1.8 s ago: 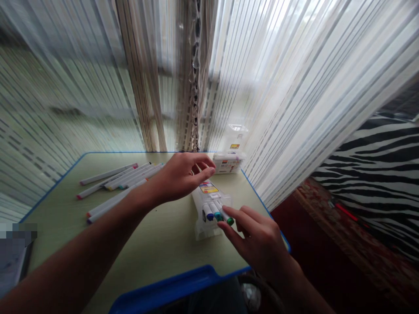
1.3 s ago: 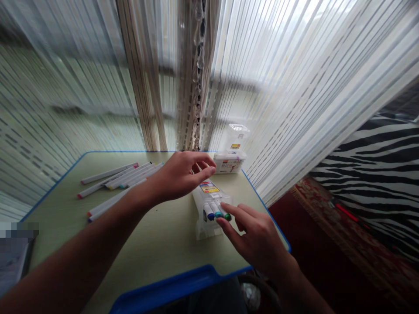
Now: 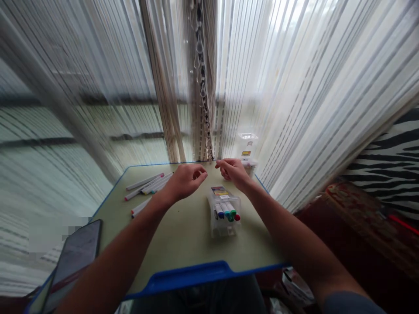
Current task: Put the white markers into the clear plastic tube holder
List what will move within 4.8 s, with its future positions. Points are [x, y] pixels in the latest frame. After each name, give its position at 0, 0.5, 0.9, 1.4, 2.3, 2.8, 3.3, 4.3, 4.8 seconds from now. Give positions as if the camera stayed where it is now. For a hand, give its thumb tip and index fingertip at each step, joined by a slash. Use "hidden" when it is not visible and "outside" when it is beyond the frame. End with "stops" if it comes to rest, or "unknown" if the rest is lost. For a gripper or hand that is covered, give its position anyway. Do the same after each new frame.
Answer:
white marker with yellow cap: [163, 181] [163, 181] [182, 185] [194, 172] [197, 181] stops
left hand: [208, 175]/[206, 177] [177, 183]/[178, 182] [182, 188]/[182, 183] [186, 180]/[189, 174] [186, 177]/[192, 176] [193, 180]/[194, 179] [192, 180]/[193, 179] [187, 178]/[191, 177] [183, 176]/[189, 175]
right hand: [216, 160]/[216, 168] [222, 166]/[211, 177] [223, 166]/[213, 178] [222, 167]/[214, 168] [217, 172]/[213, 171] [214, 176]/[212, 173] [214, 176]/[212, 173] [216, 173]/[213, 171] [220, 170]/[212, 170]

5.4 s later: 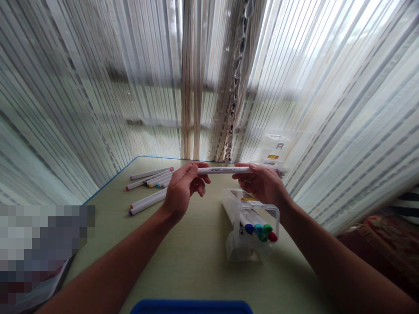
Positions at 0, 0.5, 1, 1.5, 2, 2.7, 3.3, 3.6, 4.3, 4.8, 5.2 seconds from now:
left hand: [201, 165]/[208, 168] [200, 166]/[208, 168] [211, 171]/[212, 172] [214, 172]/[213, 173] [214, 171]/[213, 173] [214, 171]/[214, 172] [208, 167]/[213, 171] [205, 165]/[212, 169] [211, 169]/[212, 169] [216, 172]/[214, 172] [207, 167]/[213, 168]
right hand: [249, 165]/[236, 166] [249, 165]/[237, 166] [242, 171]/[237, 169] [239, 172]/[236, 170] [239, 172]/[236, 170] [241, 172]/[237, 169] [243, 169]/[237, 169] [245, 167]/[237, 168] [249, 163]/[238, 166] [241, 170]/[238, 169] [246, 166]/[237, 167]

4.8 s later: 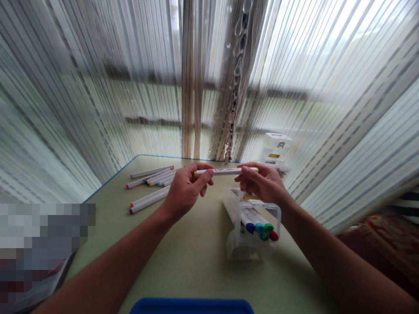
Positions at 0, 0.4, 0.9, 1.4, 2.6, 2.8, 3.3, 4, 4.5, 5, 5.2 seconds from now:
left hand: [217, 171]/[215, 171] [208, 166]/[213, 167] [203, 164]/[212, 167] [210, 168]/[213, 168] [209, 167]/[213, 168] [207, 165]/[212, 167] [205, 163]/[212, 167] [215, 170]/[213, 168] [214, 169]/[213, 169] [213, 168]/[212, 170] [212, 167]/[213, 169]
right hand: [243, 169]/[239, 168] [247, 165]/[238, 166] [251, 162]/[238, 165] [251, 160]/[239, 165] [246, 165]/[239, 166] [249, 164]/[239, 165] [251, 162]/[238, 165] [244, 169]/[238, 166] [242, 170]/[238, 168] [244, 167]/[238, 167] [245, 166]/[238, 166]

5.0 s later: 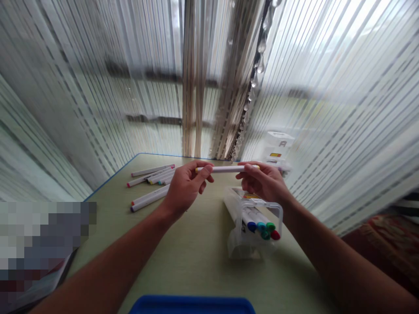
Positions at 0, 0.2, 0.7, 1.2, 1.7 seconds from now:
left hand: [214, 167]/[213, 169] [213, 166]/[214, 167] [204, 161]/[213, 166] [205, 160]/[213, 166] [215, 168]/[214, 167]
right hand: [246, 166]/[239, 165] [247, 165]/[239, 164] [250, 162]/[239, 164] [252, 159]/[239, 165] [248, 163]/[240, 165]

